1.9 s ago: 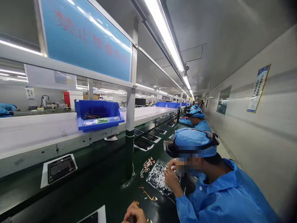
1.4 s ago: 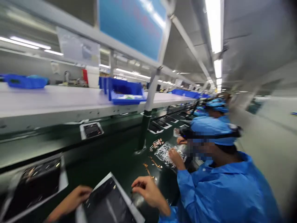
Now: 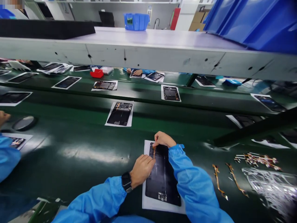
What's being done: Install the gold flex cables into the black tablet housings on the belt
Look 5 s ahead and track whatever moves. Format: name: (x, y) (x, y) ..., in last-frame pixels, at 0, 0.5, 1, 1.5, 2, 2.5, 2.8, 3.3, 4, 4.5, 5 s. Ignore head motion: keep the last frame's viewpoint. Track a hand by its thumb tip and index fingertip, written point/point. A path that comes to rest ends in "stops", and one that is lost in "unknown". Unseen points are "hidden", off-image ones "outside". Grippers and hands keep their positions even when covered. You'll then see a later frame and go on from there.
left hand: (154, 163)/(155, 163) (152, 163)/(156, 161) (152, 163)/(154, 162) (154, 165)/(156, 164) (153, 166)/(156, 165) (153, 166)/(156, 165) (156, 170)/(157, 163) (152, 172)/(155, 165) (147, 177)/(152, 171) stops
right hand: (154, 146)/(156, 143) (154, 147)/(156, 143) (154, 146)/(156, 143) (155, 147)/(156, 143) (154, 147)/(156, 142) (154, 147)/(156, 142) (155, 145)/(157, 142) (164, 157)/(162, 159) (154, 166)/(151, 166) stops

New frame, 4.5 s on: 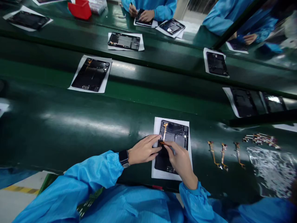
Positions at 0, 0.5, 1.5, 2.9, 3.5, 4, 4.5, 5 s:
black tablet housing on white sheet: (172, 147) (172, 147) (172, 147) (160, 143) (135, 85) (125, 78) stops
black tablet housing on white sheet: (244, 103) (244, 103) (244, 103) (244, 103) (244, 103) (236, 96) (223, 109) (177, 155)
gold flex cable: (164, 134) (165, 134) (165, 129) (147, 128) (132, 98) (118, 72) stops
gold flex cable: (213, 155) (213, 155) (213, 155) (213, 155) (197, 148) (196, 146) (234, 155) (225, 162)
left hand: (157, 154)/(161, 149) (157, 154)/(161, 149) (157, 154)/(160, 149) (167, 121)/(167, 120) (164, 65)/(161, 61) (219, 114)/(219, 110) (199, 120)/(200, 118) (165, 160)/(164, 152)
right hand: (168, 146)/(164, 144) (165, 145)/(161, 143) (165, 145)/(158, 142) (203, 139)/(201, 138) (214, 139)/(214, 142) (212, 137)/(209, 137) (254, 150)/(249, 147) (257, 174)/(255, 171)

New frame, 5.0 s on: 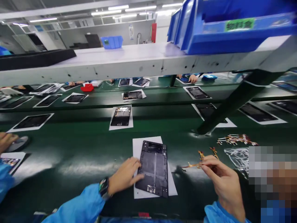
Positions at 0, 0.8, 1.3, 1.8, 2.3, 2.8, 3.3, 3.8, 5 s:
gold flex cable: (194, 165) (169, 179) (145, 152) (147, 154) stops
left hand: (143, 175)/(142, 168) (147, 144)/(146, 142) (136, 163)/(140, 158) (141, 160)/(143, 160) (139, 161)/(143, 160) (139, 160)/(142, 160) (141, 161)/(143, 161) (141, 162)/(143, 161) (139, 168)/(142, 161)
right hand: (202, 164)/(204, 164) (171, 174)/(167, 174) (143, 144)/(141, 146) (142, 144)/(142, 142) (142, 147)/(141, 141) (142, 145)/(142, 140) (142, 145)/(143, 140) (142, 145)/(143, 140) (147, 148)/(150, 151)

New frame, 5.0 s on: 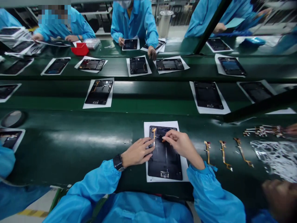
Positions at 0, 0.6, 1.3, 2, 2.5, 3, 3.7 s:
left hand: (151, 154)/(155, 148) (149, 158)/(152, 153) (147, 158)/(152, 154) (148, 158)/(151, 154) (147, 158)/(152, 154) (147, 160)/(151, 155) (155, 125)/(154, 126)
right hand: (164, 136)/(166, 139) (156, 149)/(152, 148) (157, 150)/(150, 149) (155, 150)/(149, 149) (158, 150)/(152, 148) (154, 150)/(149, 149) (200, 140)/(200, 139)

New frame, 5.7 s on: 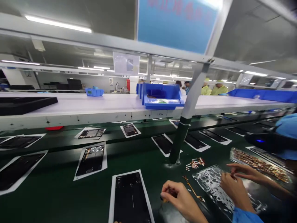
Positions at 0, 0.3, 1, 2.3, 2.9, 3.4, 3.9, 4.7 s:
gold flex cable: (166, 198) (144, 220) (120, 204) (122, 207) (123, 209) (121, 212) (121, 212) (121, 207)
right hand: (161, 192)/(162, 195) (143, 207)/(143, 212) (117, 193)/(117, 195) (117, 194)/(119, 189) (117, 195)/(120, 188) (117, 196)/(120, 187) (117, 195)/(120, 187) (125, 199)/(126, 203)

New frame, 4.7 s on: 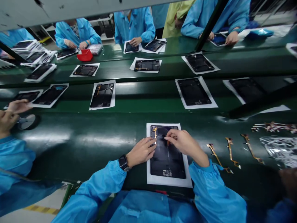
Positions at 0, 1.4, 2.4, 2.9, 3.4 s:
left hand: (155, 152)/(157, 147) (153, 156)/(153, 140) (153, 156)/(153, 141) (153, 156)/(153, 141) (156, 126)/(155, 126)
right hand: (166, 137)/(167, 140) (155, 149)/(156, 148) (156, 148)/(157, 149) (162, 145)/(161, 144) (205, 145)/(205, 146)

